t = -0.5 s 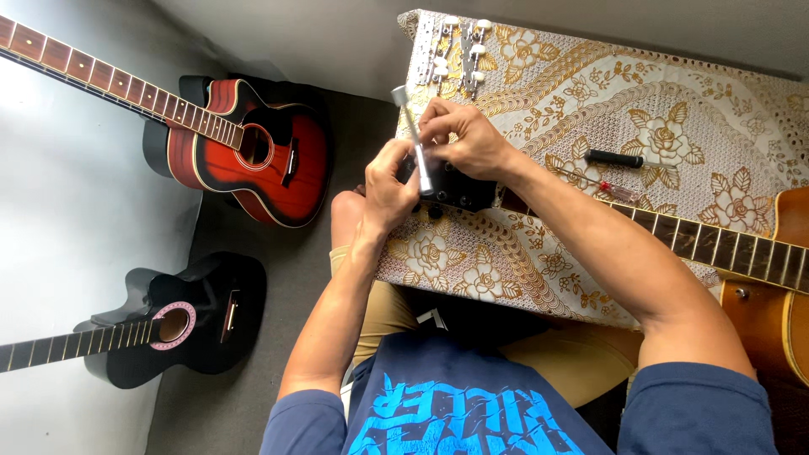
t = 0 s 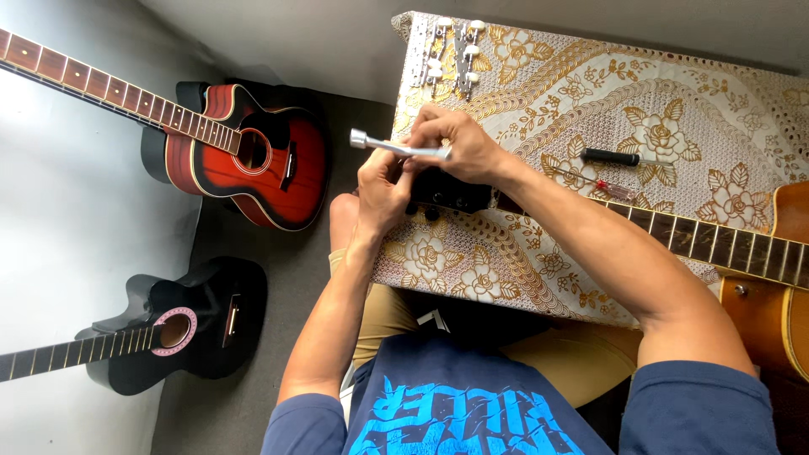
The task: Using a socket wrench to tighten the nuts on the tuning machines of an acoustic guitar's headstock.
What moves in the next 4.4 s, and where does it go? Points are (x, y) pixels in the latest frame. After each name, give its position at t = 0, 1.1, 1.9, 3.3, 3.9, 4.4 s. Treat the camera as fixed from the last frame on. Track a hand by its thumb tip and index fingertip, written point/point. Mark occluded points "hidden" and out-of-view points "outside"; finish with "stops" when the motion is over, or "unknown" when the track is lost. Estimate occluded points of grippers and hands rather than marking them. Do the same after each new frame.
silver Y-shaped socket wrench: (402, 150) (409, 148) (405, 150) (404, 141) (419, 148) (401, 157)
right hand: (408, 159)/(406, 154) (407, 157)/(409, 157) (405, 161)/(409, 158) (410, 156)/(412, 152) (422, 143)/(435, 105) (419, 160)/(421, 162)

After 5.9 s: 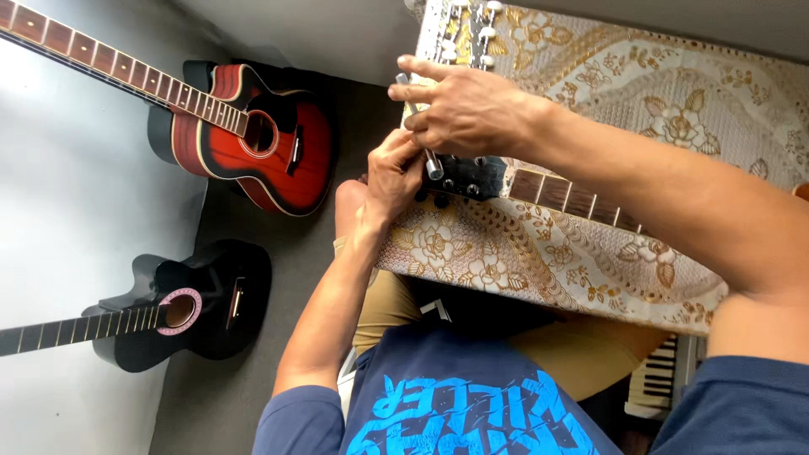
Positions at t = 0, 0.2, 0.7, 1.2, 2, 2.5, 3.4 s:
silver Y-shaped socket wrench: (418, 126) (416, 127) (414, 129) (409, 129) (559, 106) (552, 116) (586, 129)
left hand: (422, 149)/(435, 135) (419, 148)/(433, 139) (415, 153)/(426, 151) (420, 151)/(422, 159) (439, 151)/(443, 129) (443, 151)/(452, 134) (677, 322)/(677, 289)
right hand: (432, 146)/(418, 138) (430, 139)/(402, 145) (429, 140)/(403, 129) (419, 141)/(425, 135) (557, 110)/(563, 112) (557, 127)/(553, 125) (714, 261)/(717, 210)

